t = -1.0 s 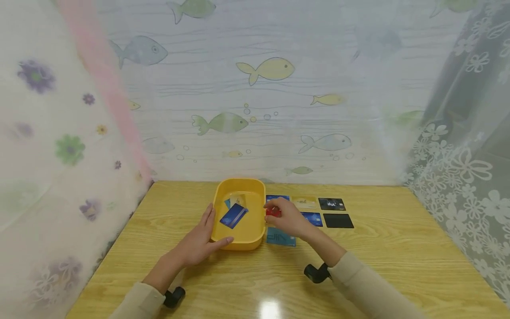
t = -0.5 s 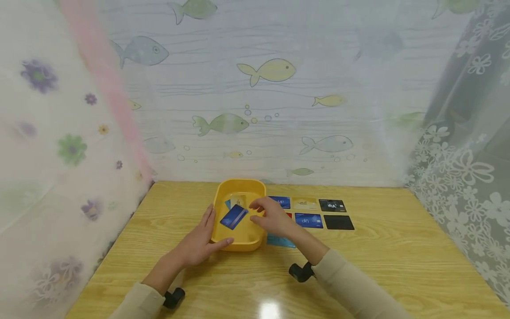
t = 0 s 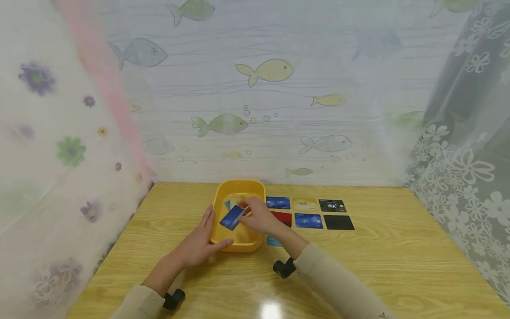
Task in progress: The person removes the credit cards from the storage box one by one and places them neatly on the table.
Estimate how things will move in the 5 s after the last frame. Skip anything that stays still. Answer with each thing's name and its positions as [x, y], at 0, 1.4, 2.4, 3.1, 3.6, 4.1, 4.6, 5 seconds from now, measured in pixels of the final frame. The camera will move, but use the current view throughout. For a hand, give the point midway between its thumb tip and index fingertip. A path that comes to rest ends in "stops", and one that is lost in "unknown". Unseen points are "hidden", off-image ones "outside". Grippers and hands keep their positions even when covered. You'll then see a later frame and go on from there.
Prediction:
dark blue card with stripe: [233, 217] [230, 216] [230, 215] [229, 214] [229, 214] [227, 212] [235, 208] [245, 207]
right hand: [235, 213] [229, 212] [232, 211] [231, 205] [229, 205] [227, 203] [234, 198] [244, 198]

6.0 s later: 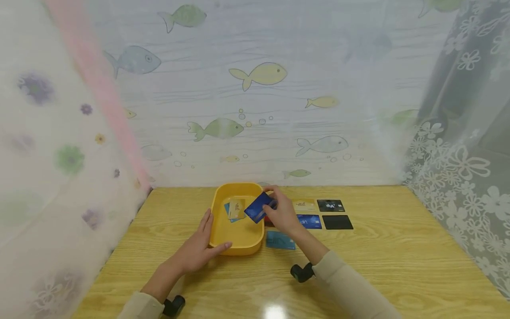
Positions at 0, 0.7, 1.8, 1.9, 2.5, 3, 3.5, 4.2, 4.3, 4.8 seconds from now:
dark blue card with stripe: [259, 207] [262, 207] [279, 209] [282, 209] [299, 217] [305, 222] [310, 229] [313, 237] stops
right hand: [260, 198] [264, 201] [282, 206] [285, 207] [300, 213] [308, 219] [313, 224] [314, 232] stops

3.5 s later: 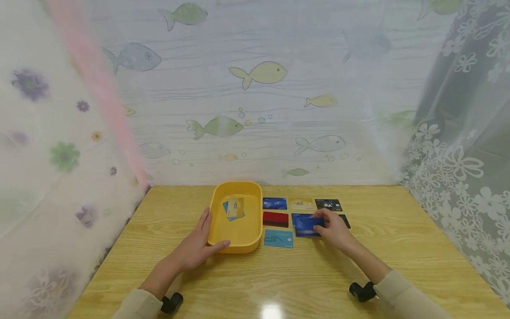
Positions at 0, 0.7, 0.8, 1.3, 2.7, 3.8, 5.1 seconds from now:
dark blue card with stripe: [308, 228] [311, 235] [311, 236] [309, 238] [308, 241] [321, 253] [321, 253]
right hand: [310, 223] [312, 231] [312, 232] [311, 234] [302, 233] [269, 226] [239, 219]

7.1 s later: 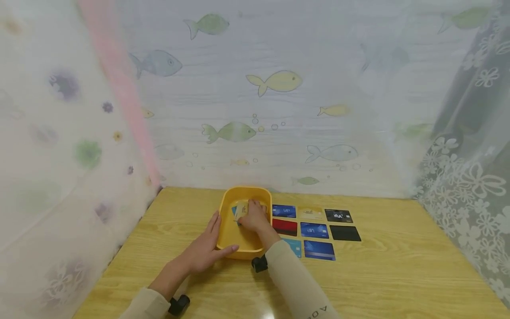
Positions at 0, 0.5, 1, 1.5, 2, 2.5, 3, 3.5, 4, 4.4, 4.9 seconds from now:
gold card: [242, 210] [241, 212] [241, 213] [241, 213] [242, 212] [239, 207] [249, 202] [262, 201] [271, 204] [274, 207] [280, 209]
right hand: [242, 209] [240, 213] [241, 215] [243, 213] [246, 206] [244, 201] [251, 195] [266, 197] [275, 199] [276, 203] [283, 205]

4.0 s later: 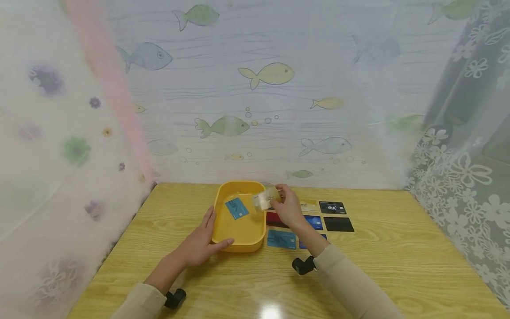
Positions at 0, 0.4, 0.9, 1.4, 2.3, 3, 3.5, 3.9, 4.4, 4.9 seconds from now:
gold card: [265, 198] [269, 201] [275, 203] [283, 205] [313, 219] [343, 239] [346, 242] stops
right hand: [269, 193] [270, 197] [277, 199] [286, 202] [316, 215] [346, 234] [347, 236] [345, 236] stops

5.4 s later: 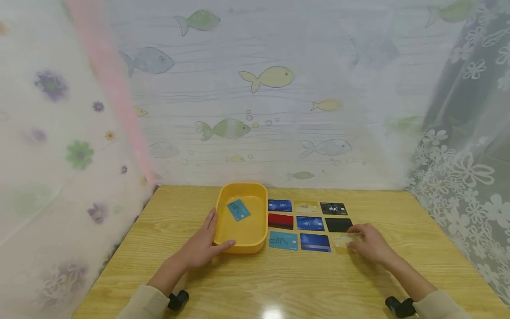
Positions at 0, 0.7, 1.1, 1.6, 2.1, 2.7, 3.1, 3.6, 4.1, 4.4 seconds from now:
right hand: [344, 239] [308, 226] [286, 221] [260, 215] [242, 215] [234, 208] [234, 208] [239, 212] [240, 209] [241, 206]

